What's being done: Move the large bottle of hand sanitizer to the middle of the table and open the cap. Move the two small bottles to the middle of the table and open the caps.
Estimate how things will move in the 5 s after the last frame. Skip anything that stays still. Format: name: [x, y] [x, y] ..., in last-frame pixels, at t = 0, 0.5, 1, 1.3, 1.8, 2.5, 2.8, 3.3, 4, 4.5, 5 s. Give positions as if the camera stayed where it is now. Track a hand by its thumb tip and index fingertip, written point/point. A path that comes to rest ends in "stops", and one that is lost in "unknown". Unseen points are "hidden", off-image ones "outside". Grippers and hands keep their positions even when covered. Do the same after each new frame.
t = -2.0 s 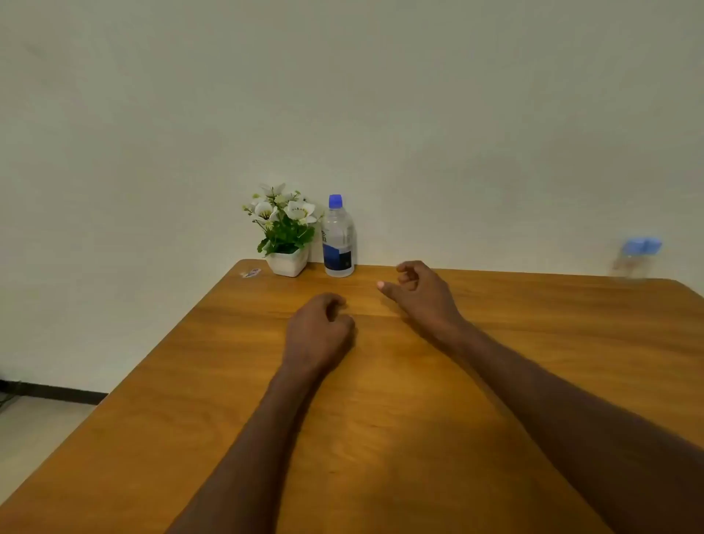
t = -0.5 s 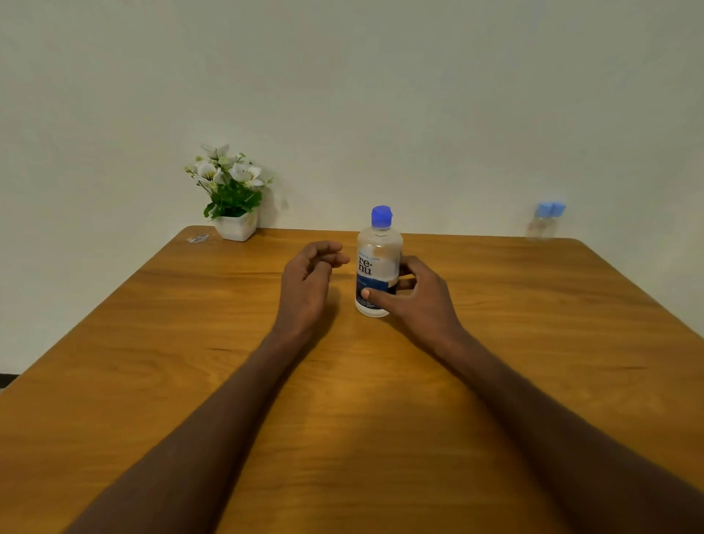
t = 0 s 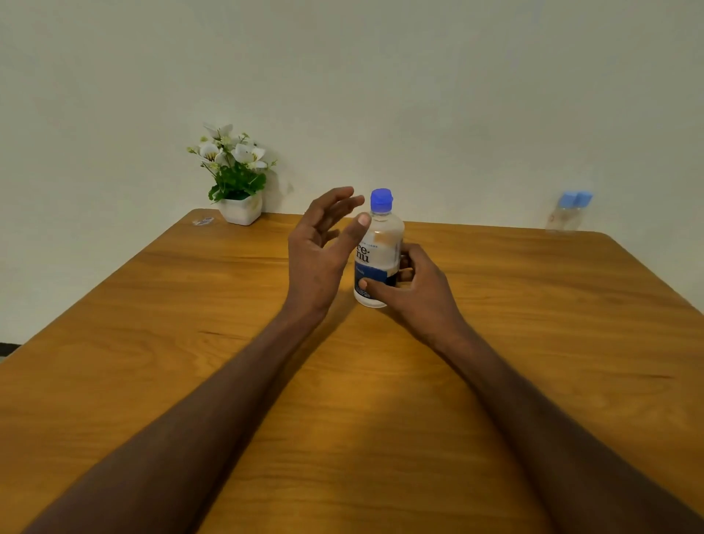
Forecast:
dark blue bottle cap: [381, 200] [379, 191] [327, 278] [327, 291] stops
small clear bottle: [574, 218] [574, 218] [574, 218] [574, 218] [574, 218] [574, 218] [574, 218] [574, 218] [574, 218] [573, 220] [592, 216]
light blue small cap: [583, 199] [583, 199] [583, 199] [583, 199] [583, 199] [583, 199] [583, 199] [583, 199] [583, 199] [583, 201] [608, 198]
left hand: [359, 218]/[345, 194] [386, 206]/[364, 181] [336, 279]/[327, 261] [338, 301]/[334, 281] [338, 296]/[331, 267] [355, 278]/[349, 253] [333, 263]/[333, 243] [467, 275]/[478, 254] [532, 272]/[526, 253] [525, 267]/[524, 251] [517, 264]/[521, 248]
right hand: [361, 281]/[389, 243] [360, 279]/[388, 243] [361, 282]/[390, 246] [362, 281]/[391, 244] [362, 281]/[389, 243] [362, 293]/[389, 247] [379, 282]/[408, 232] [525, 244]/[520, 230] [576, 233]/[599, 217] [566, 227]/[582, 221] [581, 222]/[588, 227]

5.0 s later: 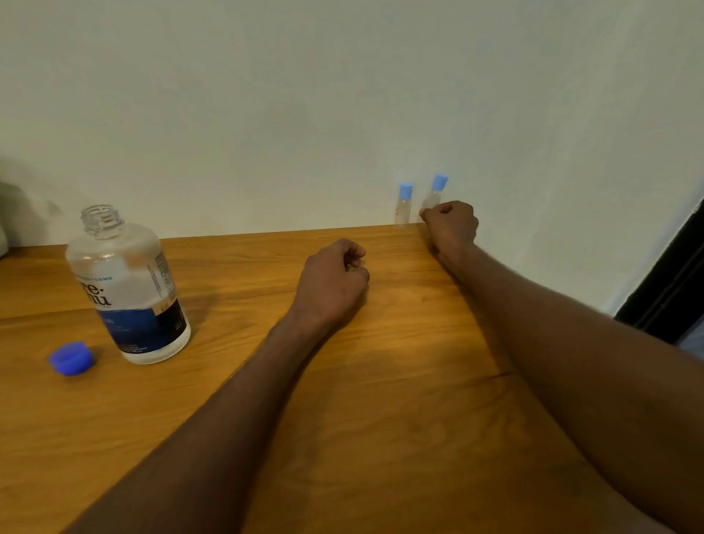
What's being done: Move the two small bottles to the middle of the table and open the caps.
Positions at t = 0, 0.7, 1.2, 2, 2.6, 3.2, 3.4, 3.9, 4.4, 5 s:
small clear bottle: [431, 204] [303, 267] [275, 306] stops
light blue small cap: [440, 183] [311, 235] [270, 274] stops
small clear bottle: [403, 212] [403, 212] [403, 212] [403, 212] [403, 212] [403, 212] [403, 212] [400, 210] [408, 235] [325, 273]
light blue small cap: [406, 192] [406, 192] [406, 192] [406, 192] [406, 192] [406, 192] [406, 192] [404, 190] [421, 209] [331, 242]
left hand: [358, 267]/[361, 248] [262, 295]/[274, 263] [273, 298]/[264, 262] [243, 305]/[232, 274] [339, 266]/[351, 240] [363, 274]/[347, 238] [368, 271]/[350, 236] [363, 268]/[351, 239] [359, 260]/[374, 250] [237, 289]/[241, 268]
right hand: [424, 211]/[431, 215] [293, 283]/[311, 278] [277, 318]/[292, 294] [314, 314]/[307, 277] [423, 249]/[418, 234] [423, 260]/[422, 245] [421, 228]/[427, 219] [394, 213]/[408, 217] [399, 235]/[406, 238] [312, 278]/[326, 268]

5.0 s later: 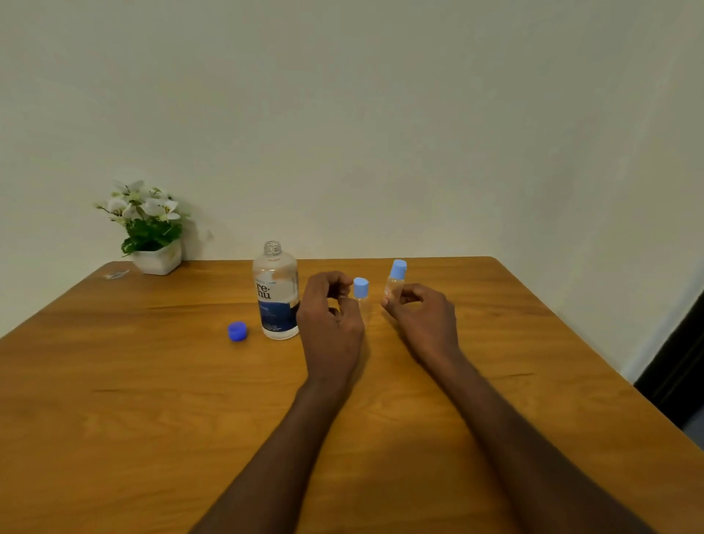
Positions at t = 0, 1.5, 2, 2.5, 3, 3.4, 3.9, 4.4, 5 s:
small clear bottle: [362, 312] [340, 318] [344, 319] stops
light blue small cap: [361, 287] [315, 306] [318, 304] stops
small clear bottle: [393, 292] [382, 306] stops
light blue small cap: [398, 270] [384, 286] stops
left hand: [343, 295]/[348, 283] [330, 312]/[327, 290] [326, 302]/[330, 294] [327, 301]/[331, 293] [334, 307]/[333, 298] stops
right hand: [384, 294]/[393, 288] [359, 310]/[351, 326] [357, 315]/[348, 336] [361, 312]/[349, 330] [352, 331]/[350, 322] [368, 307]/[357, 325] [359, 316]/[352, 327] [358, 322]/[357, 318] [357, 317]/[355, 317]

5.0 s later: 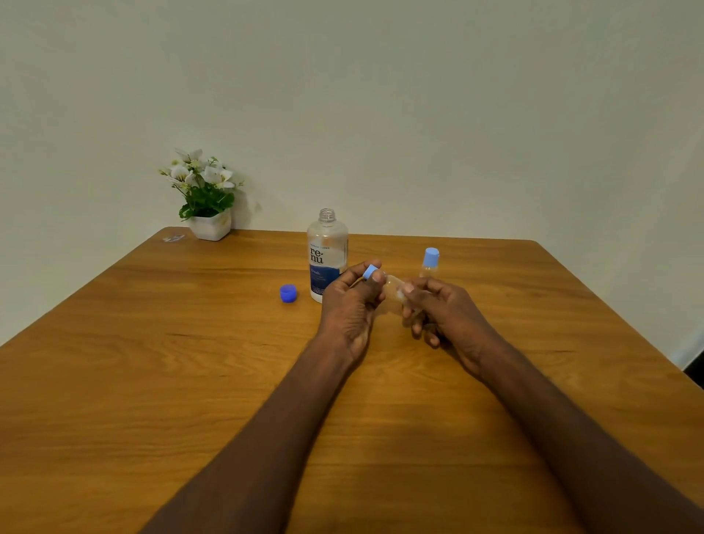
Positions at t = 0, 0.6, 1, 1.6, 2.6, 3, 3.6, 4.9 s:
small clear bottle: [394, 288] [394, 288] [396, 291] [395, 291] [384, 308] [381, 300] [373, 303] [375, 301]
light blue small cap: [371, 272] [367, 272] [368, 273] [369, 273] [352, 277] [301, 318] hidden [299, 320]
small clear bottle: [428, 274] [428, 274] [428, 274] [428, 274] [428, 274] [428, 274] [428, 274] [468, 299]
light blue small cap: [431, 258] [431, 258] [431, 258] [431, 258] [431, 258] [431, 258] [431, 258] [445, 285]
left hand: [383, 275]/[378, 263] [380, 277]/[376, 265] [381, 276]/[377, 264] [381, 278]/[376, 265] [350, 271]/[344, 262] [310, 320]/[291, 286] [310, 297]/[279, 276] [454, 288]/[455, 281]
right hand: [406, 285]/[401, 286] [410, 278]/[401, 280] [409, 280]/[400, 283] [403, 295]/[403, 288] [382, 314]/[382, 287] [378, 308]/[384, 279] [363, 329]/[382, 279] [479, 282]/[454, 301]

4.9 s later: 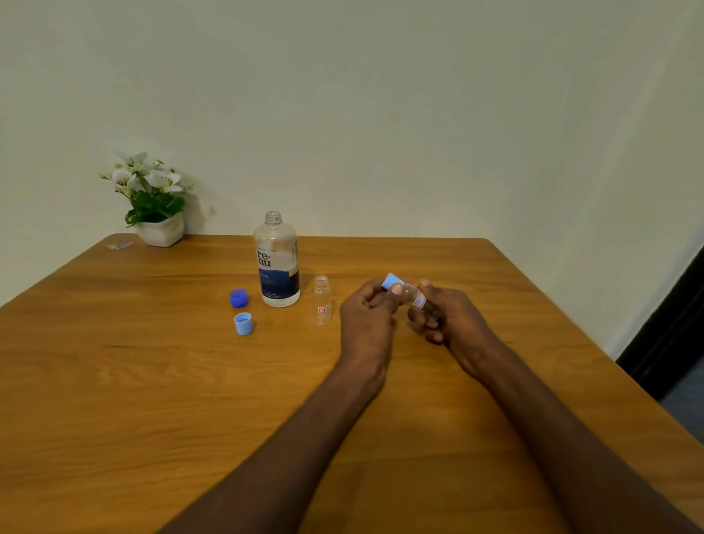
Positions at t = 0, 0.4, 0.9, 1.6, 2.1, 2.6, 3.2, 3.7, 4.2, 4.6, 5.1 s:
small clear bottle: [415, 296] [412, 295] [410, 295] [409, 290] [407, 291] [410, 295] [416, 298] [419, 308] [414, 304] [397, 297] [353, 298]
light blue small cap: [393, 283] [386, 277] [386, 276] [382, 279] [379, 279] [379, 279] [382, 278] [389, 280] [378, 266] [301, 311] [232, 336]
left hand: [398, 285]/[400, 279] [395, 284]/[390, 271] [398, 284]/[388, 270] [393, 285]/[382, 270] [387, 285]/[376, 269] [386, 285]/[375, 270] [391, 286]/[380, 271] [402, 289]/[388, 271] [375, 268]/[383, 254] [317, 310]/[313, 296] [234, 340]/[227, 329]
right hand: [424, 279]/[402, 298] [418, 272]/[398, 302] [413, 285]/[398, 291] [419, 284]/[409, 294] [419, 283]/[406, 289] [423, 275]/[405, 296] [422, 276]/[403, 287] [415, 287]/[399, 293] [406, 314]/[398, 289] [386, 303]/[396, 276] [347, 302]/[356, 278]

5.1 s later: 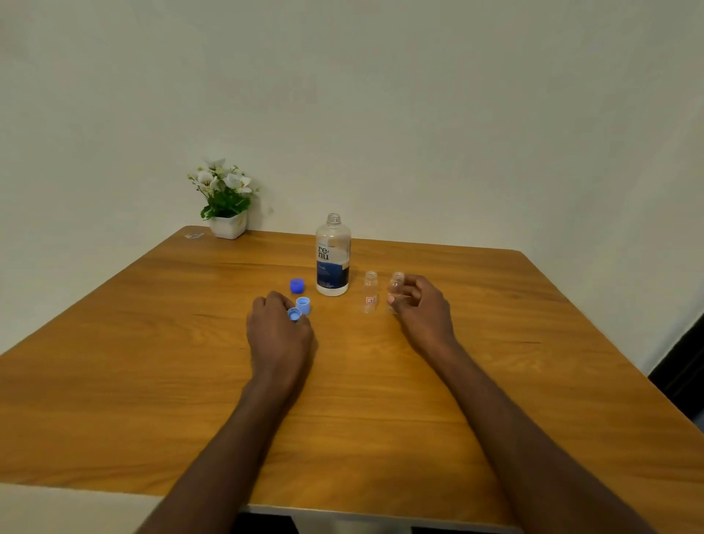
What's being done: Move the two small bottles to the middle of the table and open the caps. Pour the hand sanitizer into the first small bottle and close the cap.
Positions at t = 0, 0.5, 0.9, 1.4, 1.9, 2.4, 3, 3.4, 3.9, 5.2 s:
large clear bottle with blue label: [333, 258] [333, 258] [333, 258] [329, 258] [338, 222] [456, 250] [452, 304] [453, 304] [450, 298] [437, 309]
small clear bottle: [371, 293] [371, 293] [371, 293] [371, 293] [371, 293] [371, 293] [371, 293] [373, 301] [380, 312] [385, 318]
left hand: [297, 319]/[292, 309] [294, 293]/[271, 285] [282, 263]/[285, 261] [293, 263]/[295, 262] [298, 267]/[294, 251] [366, 291]/[350, 251] [381, 297]/[368, 277] [390, 309]/[383, 291] [390, 318]/[385, 295] [396, 331]/[391, 293]
right hand: [390, 295]/[399, 276] [387, 311]/[408, 267] [379, 288]/[405, 254] [304, 248]/[350, 228] [316, 207]/[351, 197] [440, 222]/[477, 212] [435, 286]/[472, 263] [433, 294]/[464, 268] [423, 306]/[462, 269] [427, 328]/[435, 279]

